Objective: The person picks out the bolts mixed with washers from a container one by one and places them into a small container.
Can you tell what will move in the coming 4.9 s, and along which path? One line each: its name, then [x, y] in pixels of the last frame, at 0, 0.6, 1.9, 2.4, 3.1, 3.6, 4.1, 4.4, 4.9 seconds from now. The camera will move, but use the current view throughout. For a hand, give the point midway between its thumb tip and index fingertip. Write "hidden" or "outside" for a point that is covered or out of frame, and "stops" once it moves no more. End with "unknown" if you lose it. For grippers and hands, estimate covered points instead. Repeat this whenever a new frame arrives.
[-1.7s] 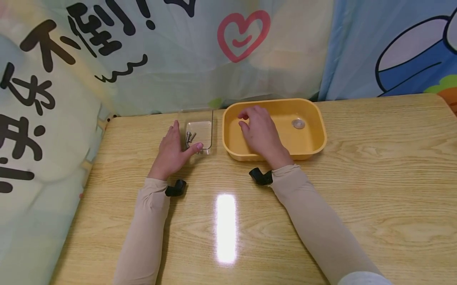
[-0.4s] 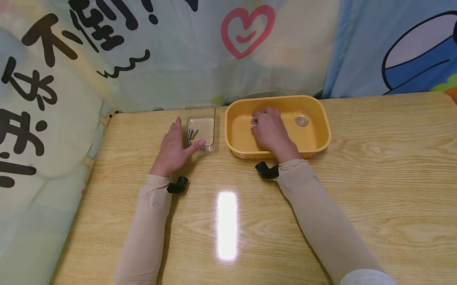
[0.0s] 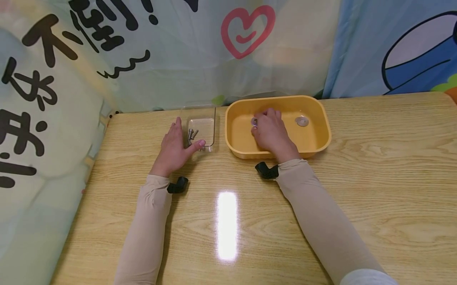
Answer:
small silver bolt: hidden hidden hidden hidden [254, 121] [248, 121] [243, 120] [238, 120] [225, 126]
right hand: [267, 124] [272, 125] [273, 135] [272, 128] [269, 123] [263, 124] [258, 122] [253, 123] [241, 127]

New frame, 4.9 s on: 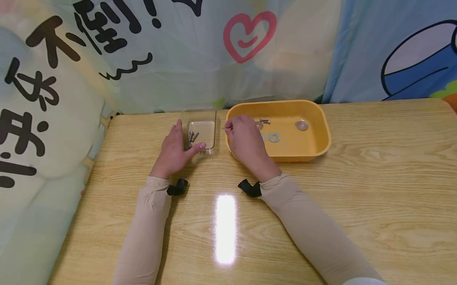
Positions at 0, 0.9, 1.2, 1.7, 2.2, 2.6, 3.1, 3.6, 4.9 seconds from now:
small silver bolt: [226, 128] [211, 134] [207, 134] [205, 137] [205, 139] [206, 142] [207, 147] stops
right hand: [242, 130] [229, 135] [225, 136] [224, 137] [223, 138] [223, 139] [225, 137] [228, 133] [253, 126]

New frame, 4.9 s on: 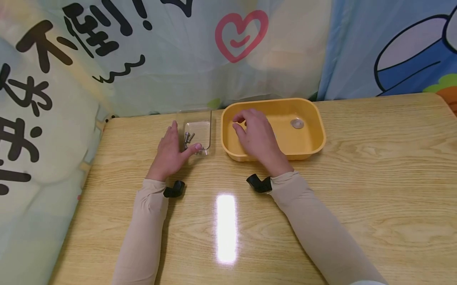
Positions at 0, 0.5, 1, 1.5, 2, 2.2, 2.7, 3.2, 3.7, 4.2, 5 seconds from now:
small silver bolt: [261, 121] [261, 121] [261, 121] [261, 121] [261, 121] [261, 122] [261, 125] [260, 132] [255, 128] [254, 123] [251, 120]
right hand: [248, 125] [257, 122] [265, 121] [269, 121] [271, 124] [271, 126] [273, 129] [274, 133] [273, 129] [271, 124] [265, 122]

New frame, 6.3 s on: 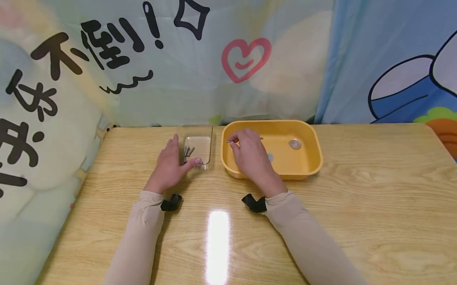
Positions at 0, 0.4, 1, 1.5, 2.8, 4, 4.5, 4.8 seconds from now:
small silver bolt: [230, 142] [221, 144] [212, 146] [206, 149] [202, 154] stops
right hand: [245, 143] [237, 146] [228, 147] [223, 149] [220, 154] [228, 148] [234, 143] [239, 141]

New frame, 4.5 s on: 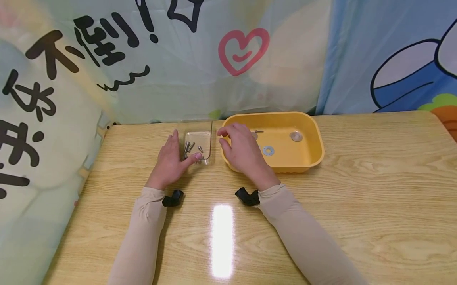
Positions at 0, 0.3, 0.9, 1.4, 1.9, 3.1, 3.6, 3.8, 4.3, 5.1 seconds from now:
small silver bolt: [259, 131] [259, 131] [259, 131] [259, 131] [259, 131] [259, 131] [259, 132] [260, 133] [261, 135] [262, 140]
right hand: [234, 138] [238, 135] [247, 131] [255, 129] [261, 129] [270, 135] [270, 136] [271, 137] [271, 137] [277, 141]

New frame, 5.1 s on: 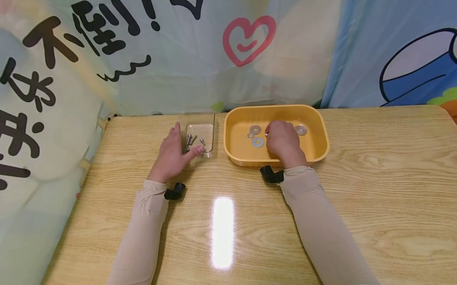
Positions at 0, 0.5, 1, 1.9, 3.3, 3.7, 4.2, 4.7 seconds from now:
small silver bolt: [266, 135] [266, 133] [264, 130] [260, 125] [243, 125] [235, 128] [224, 131] [215, 134]
right hand: [281, 136] [280, 136] [277, 132] [274, 126] [256, 126] [248, 128] [238, 131] [230, 134]

